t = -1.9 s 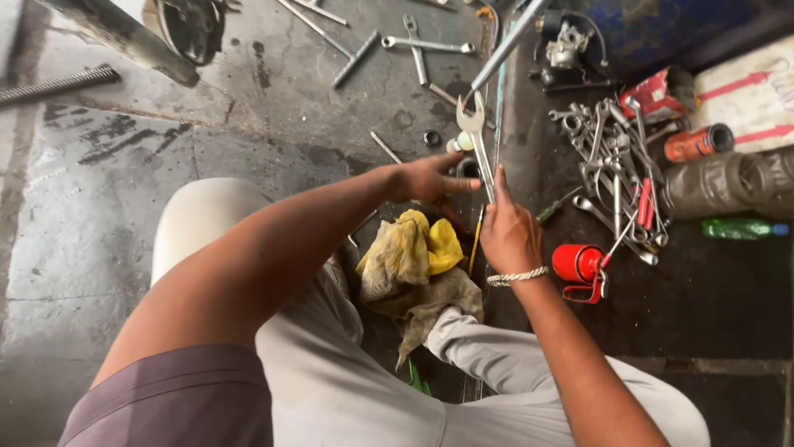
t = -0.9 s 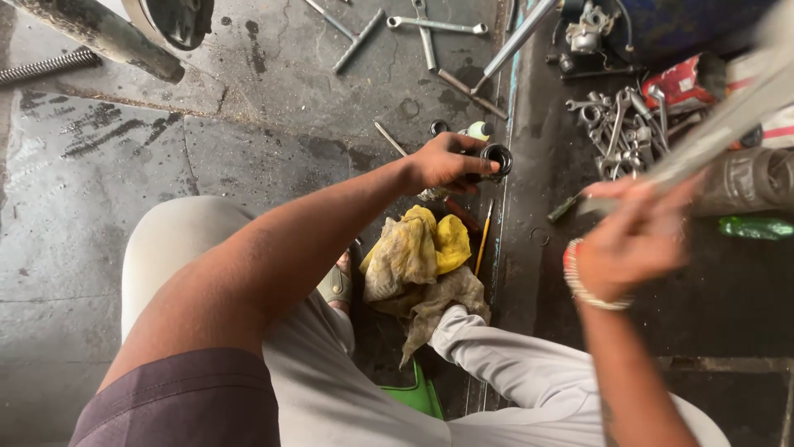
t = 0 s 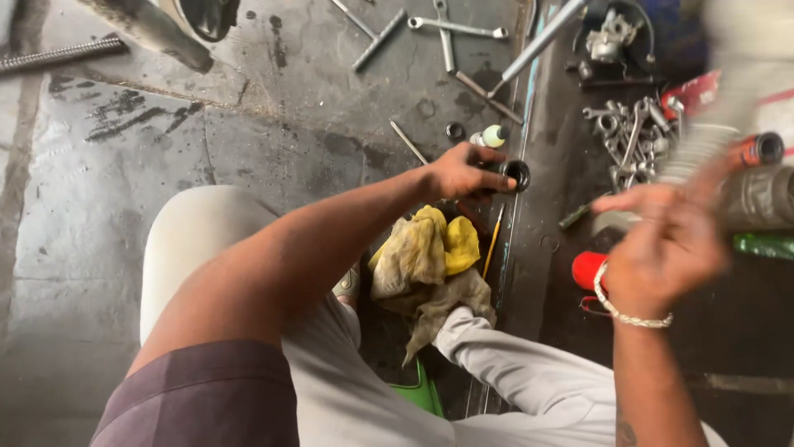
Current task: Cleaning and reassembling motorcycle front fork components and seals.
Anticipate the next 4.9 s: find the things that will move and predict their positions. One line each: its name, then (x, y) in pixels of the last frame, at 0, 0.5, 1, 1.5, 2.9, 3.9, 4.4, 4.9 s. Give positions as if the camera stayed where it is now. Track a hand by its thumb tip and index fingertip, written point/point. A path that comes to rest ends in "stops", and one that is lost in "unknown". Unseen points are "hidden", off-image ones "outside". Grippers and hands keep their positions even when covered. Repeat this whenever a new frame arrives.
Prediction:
large silver open-end wrench: (695, 151) (672, 161) (648, 159) (517, 166) (602, 133) (507, 167) (531, 196) (597, 190)
black fork outer tube: (502, 179) (504, 184) (502, 191) (492, 179) (495, 172) (491, 187) (486, 164) (486, 158)
black fork seal ring: (515, 175) (516, 181) (514, 188) (503, 176) (505, 169) (497, 186) (491, 164) (490, 157)
left hand: (509, 187)/(510, 169) (507, 191)/(512, 170) (503, 197)/(508, 174) (514, 201)/(492, 161) (505, 176)/(489, 163) (501, 220)/(493, 161) (490, 197)/(491, 158) (480, 181)/(502, 135)
right hand: (608, 206)/(628, 168) (621, 203)/(600, 215) (580, 206)/(586, 189) (517, 217)/(529, 173) (577, 184)/(601, 139) (512, 203)/(516, 166) (519, 219)/(528, 204) (517, 233)/(530, 232)

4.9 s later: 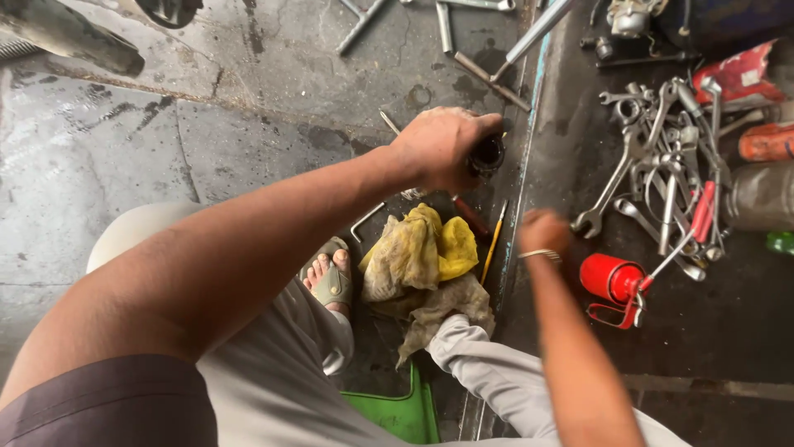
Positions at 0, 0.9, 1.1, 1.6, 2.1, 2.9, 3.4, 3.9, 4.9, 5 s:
black fork outer tube: (481, 154) (494, 143) (487, 133) (494, 151) (484, 150) (482, 157) (483, 160) (471, 143) (479, 153) (482, 148)
long yellow screwdriver with green handle: (493, 246) (527, 244) (505, 291) (476, 308) (536, 314) (596, 395) (552, 415) (478, 407) (554, 266) (575, 246)
black fork seal ring: (486, 153) (503, 141) (495, 129) (501, 149) (492, 147) (489, 155) (491, 159) (478, 139) (554, 222) (568, 213)
left hand: (474, 180)/(501, 126) (485, 176)/(501, 136) (486, 168)/(500, 114) (483, 181)/(505, 134) (477, 184)/(498, 131) (467, 191)/(489, 157) (468, 193)/(494, 161) (476, 187)/(487, 144) (475, 188)/(492, 147) (478, 186)/(493, 141)
right hand: (526, 224)/(540, 224) (509, 231)/(511, 221) (492, 276)/(473, 258) (453, 277)/(456, 278) (516, 276)/(517, 275) (603, 261)/(596, 244) (576, 252)/(569, 236) (540, 232)/(539, 218) (556, 206)/(555, 208) (567, 199)/(567, 202)

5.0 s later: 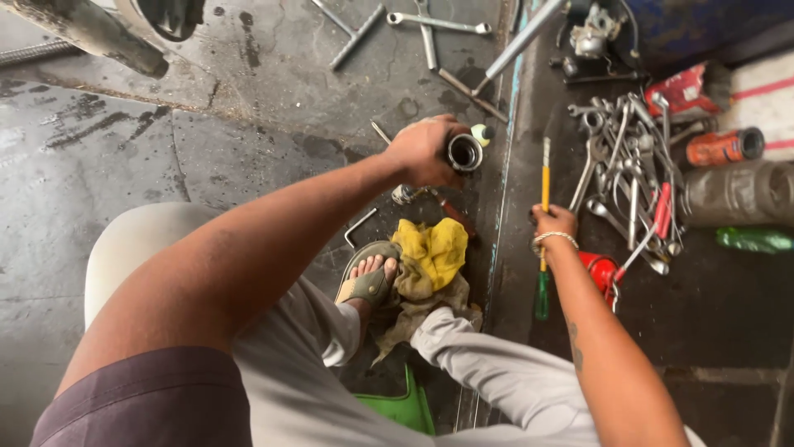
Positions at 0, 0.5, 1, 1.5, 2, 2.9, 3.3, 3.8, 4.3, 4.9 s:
black fork outer tube: (459, 153) (445, 137) (453, 164) (490, 202) (495, 200) (488, 222) (488, 217) (494, 233) (510, 253) (530, 257)
long yellow screwdriver with green handle: (545, 226) (579, 156) (537, 187) stops
dirty yellow rag: (427, 266) (427, 266) (410, 271) (467, 282) (517, 269) (523, 297) (506, 304) (504, 308) (480, 315) (494, 324)
left hand: (457, 187)/(468, 147) (452, 170)/(438, 117) (459, 196)/(460, 148) (474, 255)/(505, 208) (480, 253)/(511, 216) (482, 260)/(503, 214) (487, 242)/(527, 193) (494, 257)/(539, 213) (514, 285)/(559, 237) (518, 316)/(562, 259)
right hand: (533, 205)/(533, 208) (559, 183)/(577, 167) (402, 280)/(404, 269) (564, 263)/(580, 241) (620, 252)/(625, 224) (611, 269)/(641, 264) (592, 276)/(619, 270) (583, 283)/(613, 276) (577, 288)/(607, 279) (573, 287)/(599, 276)

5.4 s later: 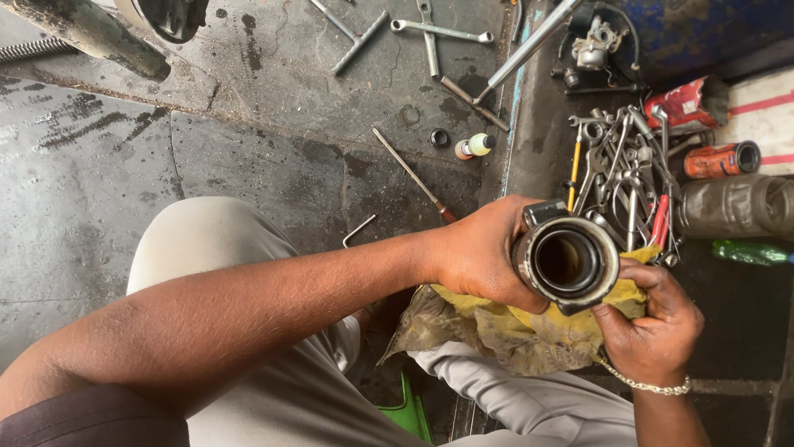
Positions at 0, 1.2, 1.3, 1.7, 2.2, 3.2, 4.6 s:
black fork outer tube: (558, 255) (550, 237) (549, 238) (544, 257) (500, 148) (465, 195) (460, 174)
long yellow screwdriver with green handle: (573, 180) (573, 180) (573, 180) (573, 180) (573, 180) (580, 182) (541, 266)
dirty yellow rag: (521, 320) (519, 311) (520, 312) (513, 320) (446, 274) (461, 261) (419, 305)
left hand: (546, 309)/(583, 259) (538, 285)/(564, 240) (538, 284)/(562, 239) (530, 296)/(556, 242) (511, 193)/(506, 136) (465, 209)/(476, 185) (454, 206)/(462, 153)
right hand: (588, 291)/(614, 274) (584, 291)/(607, 277) (584, 291)/(607, 276) (580, 291)/(604, 275) (443, 259)/(455, 240) (558, 191)/(568, 195) (440, 324)/(433, 304)

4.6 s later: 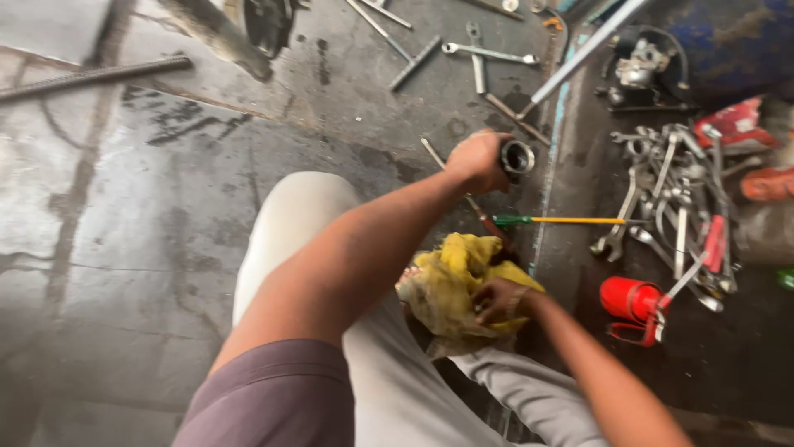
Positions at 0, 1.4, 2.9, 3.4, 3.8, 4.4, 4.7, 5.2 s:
large silver open-end wrench: (624, 214) (624, 214) (624, 214) (624, 214) (624, 214) (606, 213) (647, 233) (581, 167)
black fork outer tube: (510, 159) (521, 167) (530, 194) (521, 195) (526, 194) (520, 168) (520, 162) (530, 166)
dirty yellow rag: (462, 288) (466, 273) stops
black fork seal ring: hidden (613, 245) (537, 193) (536, 193) (536, 193) (529, 165) (530, 161) (541, 165)
left hand: (503, 189)/(512, 140) (518, 201)/(531, 159) (510, 225)/(529, 193) (507, 228)/(527, 188) (527, 225)/(539, 181) (536, 199)/(530, 154) (529, 194)/(527, 143) (534, 194)/(537, 152)
right hand: (480, 311)/(473, 293) (658, 247)/(615, 260) (566, 143)/(546, 150) (541, 139)/(529, 149) (592, 203)/(583, 211) (588, 234)/(602, 239) (639, 250)/(640, 260) (584, 207)/(576, 209)

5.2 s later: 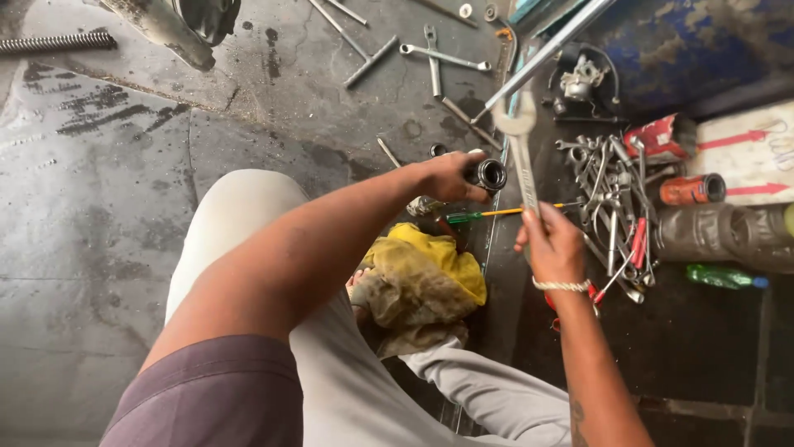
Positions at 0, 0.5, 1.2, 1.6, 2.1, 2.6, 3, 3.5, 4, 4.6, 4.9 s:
large silver open-end wrench: (526, 178) (496, 192) (501, 194) (500, 204) (520, 193) (651, 215) (583, 189) (489, 196) (497, 189) (500, 192) (501, 200)
black fork outer tube: (481, 175) (478, 190) (479, 192) (479, 199) (482, 207) (486, 211) (481, 204) (469, 198) (489, 186) (483, 186) (480, 193)
black fork seal ring: (491, 174) (486, 186) (489, 196) (489, 205) (492, 212) (495, 214) (490, 206) (482, 204) (497, 185) (487, 184) (489, 191)
left hand: (485, 202)/(487, 162) (500, 199)/(486, 173) (491, 213)/(489, 179) (488, 212)/(477, 175) (485, 222)/(480, 178) (489, 218)/(483, 174) (483, 212)/(478, 162) (478, 227)/(457, 194) (482, 187)/(477, 172) (493, 194)/(487, 169) (497, 198)/(493, 181)
right hand: (529, 215)/(523, 217) (500, 226)/(505, 235) (501, 242)/(509, 247) (500, 244)/(511, 225) (527, 249)/(528, 234) (527, 254)/(529, 242) (552, 228)/(561, 215) (496, 237)/(506, 198) (500, 234)/(510, 188) (506, 239)/(517, 195) (513, 235)/(517, 201)

